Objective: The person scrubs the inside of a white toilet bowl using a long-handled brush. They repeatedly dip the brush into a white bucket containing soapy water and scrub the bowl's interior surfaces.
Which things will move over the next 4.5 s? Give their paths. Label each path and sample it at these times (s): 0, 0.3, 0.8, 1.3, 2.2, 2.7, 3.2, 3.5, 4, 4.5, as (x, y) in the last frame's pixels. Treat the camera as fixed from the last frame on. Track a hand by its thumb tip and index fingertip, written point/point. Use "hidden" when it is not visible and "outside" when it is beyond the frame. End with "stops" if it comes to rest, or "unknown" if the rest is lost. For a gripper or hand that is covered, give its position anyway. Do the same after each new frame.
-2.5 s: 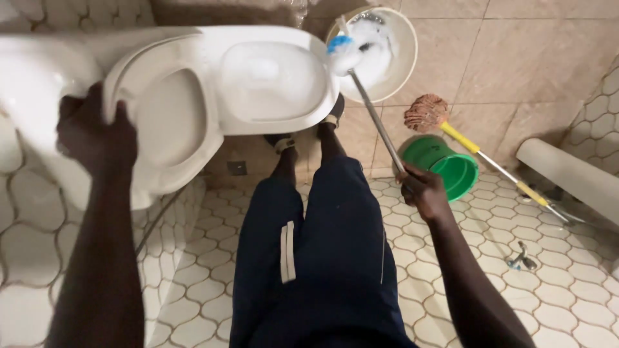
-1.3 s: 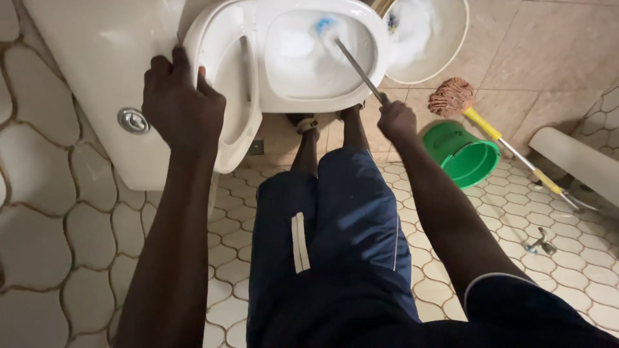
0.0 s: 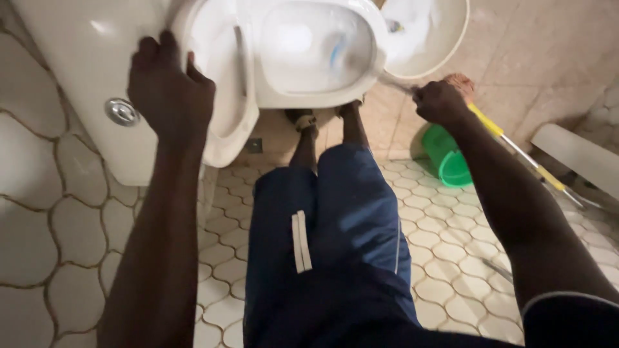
long-handled toilet brush with blue and white head: (379, 76) (353, 40) (294, 45) (277, 48) (310, 62) (303, 91) (344, 75) (346, 72) (294, 92) (362, 82)
left hand: (188, 61)/(171, 38) (184, 59)/(167, 37) (177, 57)/(159, 28) (177, 58)/(162, 41) (173, 62)/(161, 47) (173, 64)/(160, 50) (177, 68)/(166, 58) (174, 69)/(162, 52) (177, 65)/(165, 54) (176, 64)/(165, 55)
right hand: (419, 92)/(418, 90) (388, 71)/(385, 73) (298, 73)/(299, 75) (302, 74)/(299, 77) (326, 105)/(330, 107) (336, 111)/(340, 116) (345, 124)/(348, 129) (350, 123)/(348, 120) (314, 130)/(313, 131) (373, 131)/(375, 127)

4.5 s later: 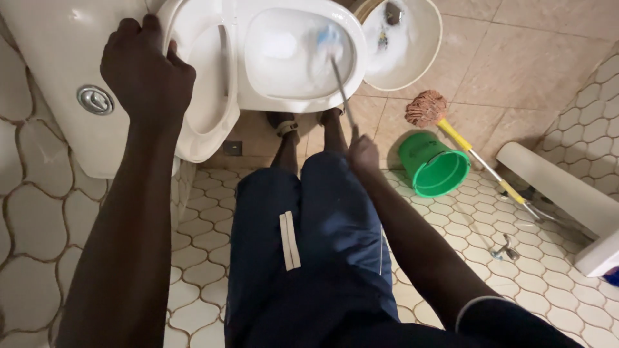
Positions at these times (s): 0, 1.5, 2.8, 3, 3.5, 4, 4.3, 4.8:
long-handled toilet brush with blue and white head: (342, 93) (357, 137) (310, 45) (284, 33) (292, 30) (310, 40) (326, 69) (277, 91)
left hand: (167, 54)/(158, 44) (183, 124)/(150, 112) (151, 75)/(134, 86) (157, 67)/(136, 75) (155, 68)/(138, 82) (148, 88)/(116, 94) (150, 83)/(136, 101) (153, 76)/(142, 91)
right hand: (351, 140)/(352, 136) (381, 168)/(385, 150) (341, 33)/(331, 26) (336, 30)/(324, 23) (334, 25)/(332, 21) (354, 49)/(353, 40) (352, 99)/(357, 97) (306, 114)/(313, 115)

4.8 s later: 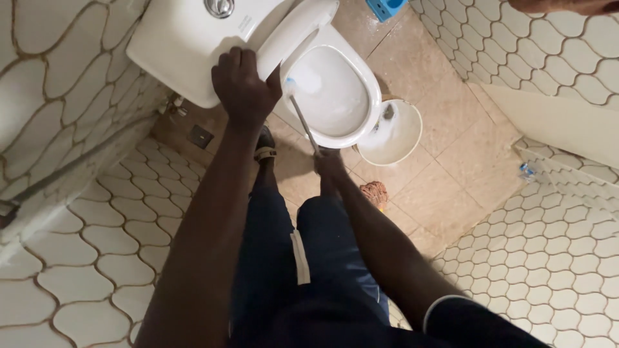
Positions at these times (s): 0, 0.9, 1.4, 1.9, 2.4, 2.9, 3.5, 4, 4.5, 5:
long-handled toilet brush with blue and white head: (306, 126) (287, 97) (316, 120) (319, 135) (363, 124) (350, 113) (363, 122) (386, 99) (381, 91) (369, 92)
left hand: (282, 57)/(254, 60) (273, 54)/(253, 52) (269, 48)/(252, 48) (268, 38)/(255, 29) (291, 14)/outside (314, 10)/outside (305, 12)/(318, 14) stops
right hand: (320, 156)/(323, 160) (273, 129)/(275, 125) (320, 163)/(323, 159) (325, 175)/(327, 171) (354, 144)/(358, 138) (338, 128)/(337, 135) (344, 136)/(344, 146) (367, 101)/(367, 117) (372, 96)/(372, 107) (369, 111)/(373, 105)

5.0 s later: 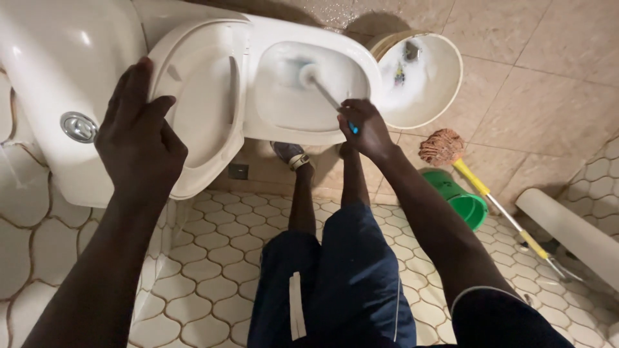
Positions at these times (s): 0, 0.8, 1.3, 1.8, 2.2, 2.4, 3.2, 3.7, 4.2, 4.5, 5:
long-handled toilet brush with blue and white head: (329, 98) (309, 83) (342, 88) (297, 92) (294, 95) (331, 96) (288, 109) (276, 133) (333, 147) (350, 141) (332, 162)
left hand: (154, 114)/(167, 107) (146, 113)/(159, 103) (145, 113)/(140, 73) (147, 112)/(144, 77) (147, 115)/(143, 78) (152, 115)/(150, 80) (151, 117)/(145, 80) (147, 119)/(139, 79) (149, 112)/(140, 77) (149, 113)/(142, 79) (149, 120)/(141, 89)
right hand: (340, 119)/(341, 111) (330, 98)/(322, 95) (361, 102)/(352, 100) (324, 93)/(312, 100) (321, 110)/(313, 111) (343, 107)/(334, 109) (294, 124)/(288, 133) (271, 145)/(277, 152) (345, 165)/(345, 175) (343, 179)/(344, 179) (345, 186)/(346, 190)

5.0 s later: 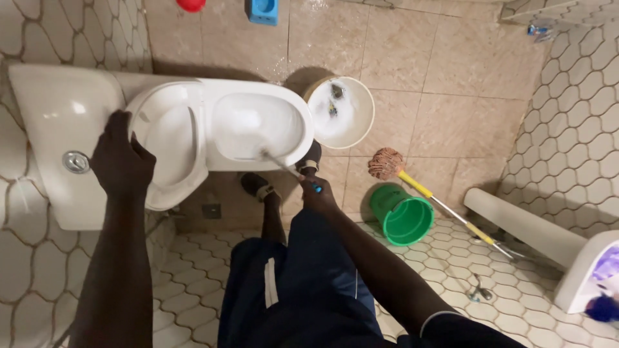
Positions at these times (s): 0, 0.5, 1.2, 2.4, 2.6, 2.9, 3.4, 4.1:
long-handled toilet brush with blue and white head: (287, 169) (298, 173) (310, 138) (243, 128) (245, 168) (283, 178) (311, 206) (326, 347)
left hand: (135, 139)/(129, 116) (139, 141)/(128, 121) (143, 139)/(130, 119) (140, 139)/(125, 120) (139, 137)/(124, 119) (142, 139)/(127, 121) (169, 185)/(129, 159) (258, 196)/(279, 201)
right hand: (301, 186)/(303, 191) (306, 185)/(309, 194) (318, 153)/(321, 157) (250, 139)/(250, 148) (248, 175)/(257, 179) (295, 196)/(299, 201) (336, 226)/(332, 225) outside/(361, 340)

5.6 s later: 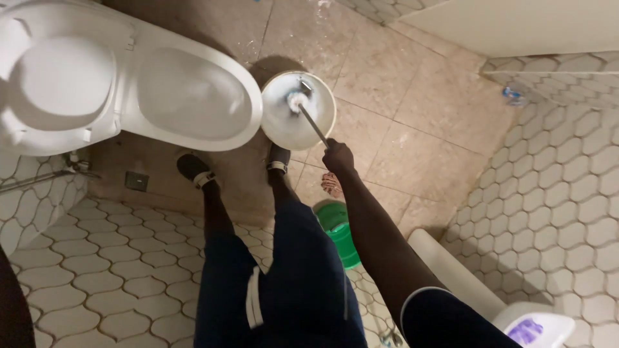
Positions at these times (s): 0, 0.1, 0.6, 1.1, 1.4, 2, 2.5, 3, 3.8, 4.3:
long-handled toilet brush with blue and white head: (313, 125) (307, 119) (320, 143) (287, 116) (303, 147) (253, 108) (259, 114) (245, 121) (235, 133) (226, 133)
right hand: (324, 151)/(327, 143) (318, 145)/(319, 136) (344, 171)/(341, 162) (293, 130)/(291, 130) (330, 183)/(327, 174) (290, 141)/(287, 133) (281, 148)/(283, 143) (256, 162)/(261, 155) (241, 158)/(243, 153) (239, 160)/(242, 156)

